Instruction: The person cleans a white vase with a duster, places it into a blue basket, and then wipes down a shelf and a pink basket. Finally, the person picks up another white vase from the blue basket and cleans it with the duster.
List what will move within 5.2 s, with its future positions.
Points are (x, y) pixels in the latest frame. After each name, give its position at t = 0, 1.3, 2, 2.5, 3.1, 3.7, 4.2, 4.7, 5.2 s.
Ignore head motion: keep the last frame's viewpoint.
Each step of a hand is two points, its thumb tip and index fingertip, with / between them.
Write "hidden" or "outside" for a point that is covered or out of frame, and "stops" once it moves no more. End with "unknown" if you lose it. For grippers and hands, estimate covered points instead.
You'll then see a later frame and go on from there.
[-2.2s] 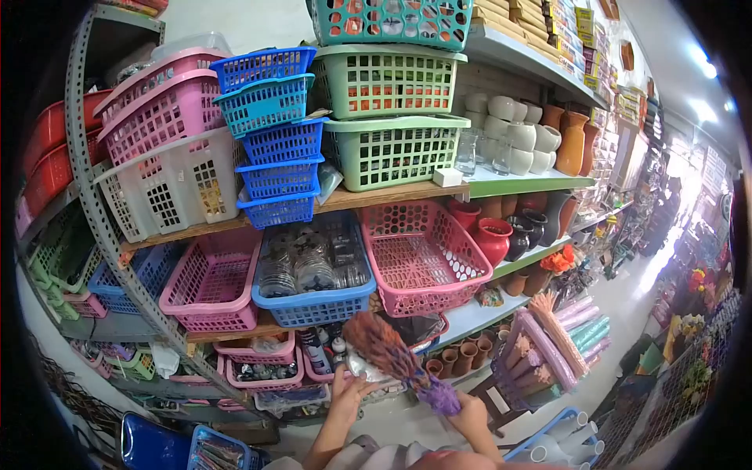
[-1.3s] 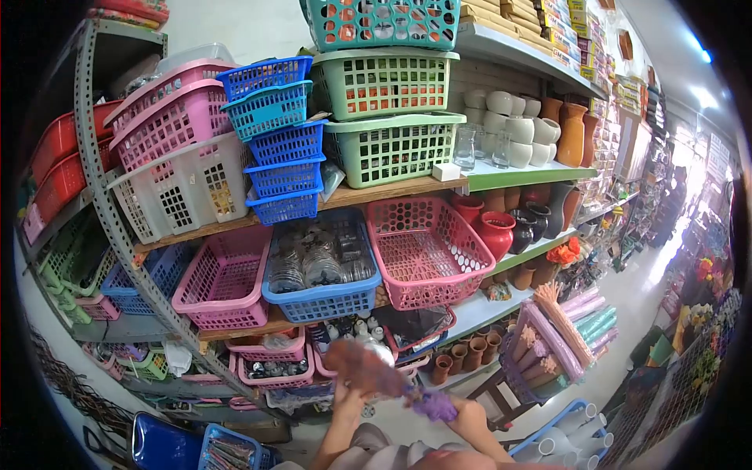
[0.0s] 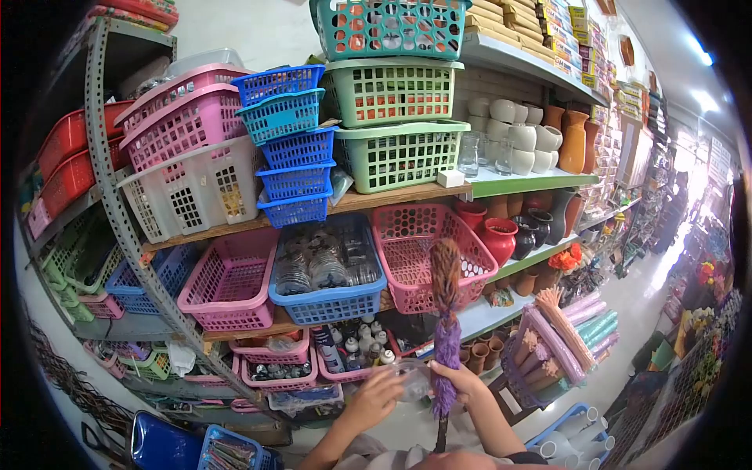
brown and purple feather duster: (447, 327) (407, 375) (425, 384) (411, 396) (412, 393) (425, 377) (415, 381) (423, 373) (417, 353)
round clear glass dish: (410, 381) (364, 376) (362, 375) (375, 360) (379, 360) (381, 377) (372, 378) (371, 373) (334, 340)
left hand: (395, 399)/(399, 388) (363, 380)/(363, 363) (366, 385)/(360, 362) (375, 387)/(373, 368) (383, 382)/(376, 365) (386, 385)/(380, 371) (380, 385)/(377, 365) (375, 383)/(372, 363) (321, 348)/(332, 332)
right hand: (431, 367)/(428, 365) (448, 404)/(449, 392) (459, 412)/(464, 403) (448, 416)/(457, 402) (448, 414)/(458, 399) (452, 406)/(463, 396) (442, 409)/(455, 398) (444, 405)/(453, 398) (443, 379)/(450, 366)

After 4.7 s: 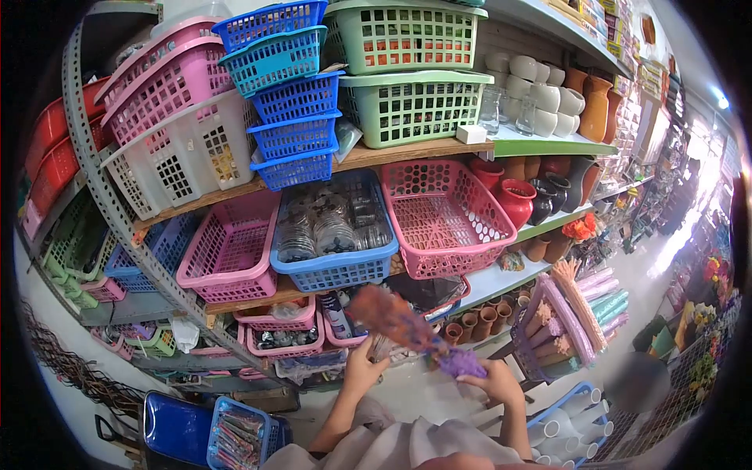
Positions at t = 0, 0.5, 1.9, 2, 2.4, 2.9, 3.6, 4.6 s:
brown and purple feather duster: (435, 345) (429, 323) (452, 236) stops
round clear glass dish: (381, 347) (341, 313) (361, 205) (358, 206) (356, 214) hidden hidden hidden
left hand: (385, 358)/(383, 336) (327, 322)/(339, 304) (333, 252)/(321, 227) (336, 249)/(327, 227) (346, 254)/(340, 234) (368, 267)/(366, 244) outside unknown
right hand: (457, 385)/(466, 376) (458, 357)/(465, 342) (365, 223)/(365, 183) (359, 220)/(356, 182) (355, 229)/(351, 195) (379, 252)/(381, 211) outside unknown

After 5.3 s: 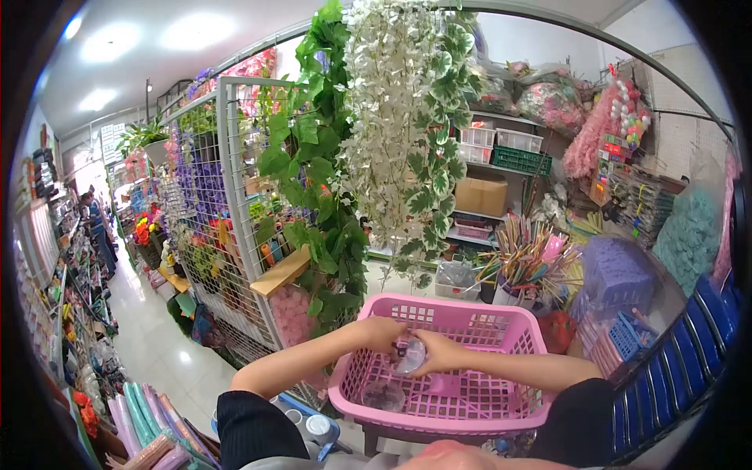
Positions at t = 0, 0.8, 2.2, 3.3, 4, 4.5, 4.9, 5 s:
round clear glass dish: (408, 354) outside hidden hidden hidden hidden hidden hidden
left hand: (392, 358)/(403, 332) outside unknown
right hand: (411, 376)/(407, 339) outside unknown

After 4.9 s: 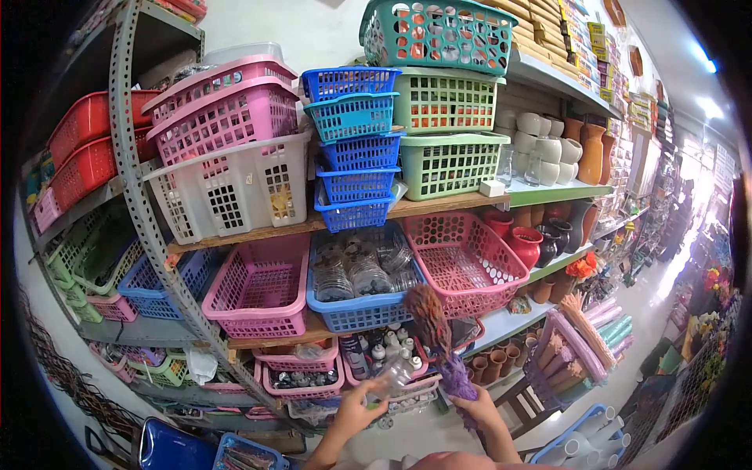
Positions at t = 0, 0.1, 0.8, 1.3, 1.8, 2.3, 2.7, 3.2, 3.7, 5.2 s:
brown and purple feather duster: (447, 358) (462, 350) (459, 332) (408, 392) (419, 383) (410, 391) (427, 370) (436, 371) (410, 387) (472, 281)
round clear glass dish: (392, 376) (410, 389) (415, 388) (381, 363) (383, 367) (376, 366) (372, 363) (371, 358) (368, 350) (418, 275)
left hand: (389, 402)/(384, 384) (398, 410)/(404, 391) (403, 400)/(413, 382) (366, 378)/(374, 363) (372, 381)/(377, 358) (378, 380)/(374, 358) (377, 373)/(371, 355) (368, 364)/(363, 348) (357, 357)/(368, 350) (412, 278)/(413, 278)
right hand: (451, 397)/(457, 390) (453, 393)/(456, 387) (456, 379)/(475, 360) (452, 426)/(441, 398) (466, 413)/(453, 385) (461, 420)/(451, 389) (458, 417)/(447, 389) (466, 416)/(460, 384) (453, 413)/(440, 390) (431, 292)/(424, 247)

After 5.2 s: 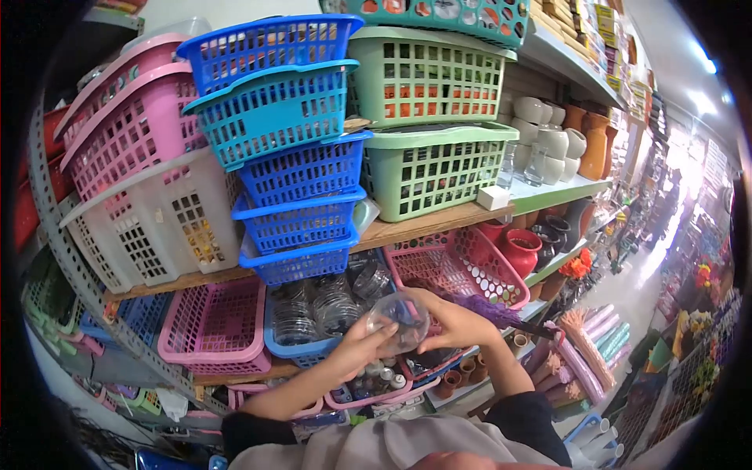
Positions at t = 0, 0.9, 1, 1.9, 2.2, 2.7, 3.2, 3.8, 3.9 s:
round clear glass dish: (397, 324) (373, 271) (369, 272) hidden hidden hidden hidden hidden hidden
left hand: (390, 325)/(391, 322) (359, 290)/(362, 261) (355, 291)/(354, 260) (369, 308)/(369, 286) (426, 393)/(436, 376) outside unknown
right hand: (415, 352)/(405, 290) (378, 293)/(394, 241) (374, 298)/(384, 248) (384, 325)/(384, 288) (433, 400)/(442, 368) outside unknown

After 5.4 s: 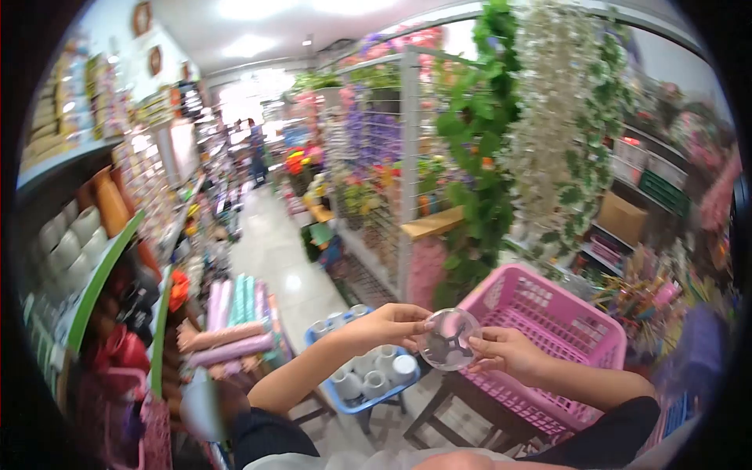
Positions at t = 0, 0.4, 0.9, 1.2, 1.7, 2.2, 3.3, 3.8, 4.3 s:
brown and purple feather duster: (129, 432) (129, 432) (129, 432) (129, 432) (127, 434) (173, 461) (205, 460) (195, 461) outside
round clear glass dish: (450, 340) (264, 422) outside hidden outside outside outside outside outside
left hand: (430, 326)/(438, 321) (228, 424)/(239, 409) unknown
right hand: (472, 338)/(463, 342) (277, 421)/(277, 417) outside unknown

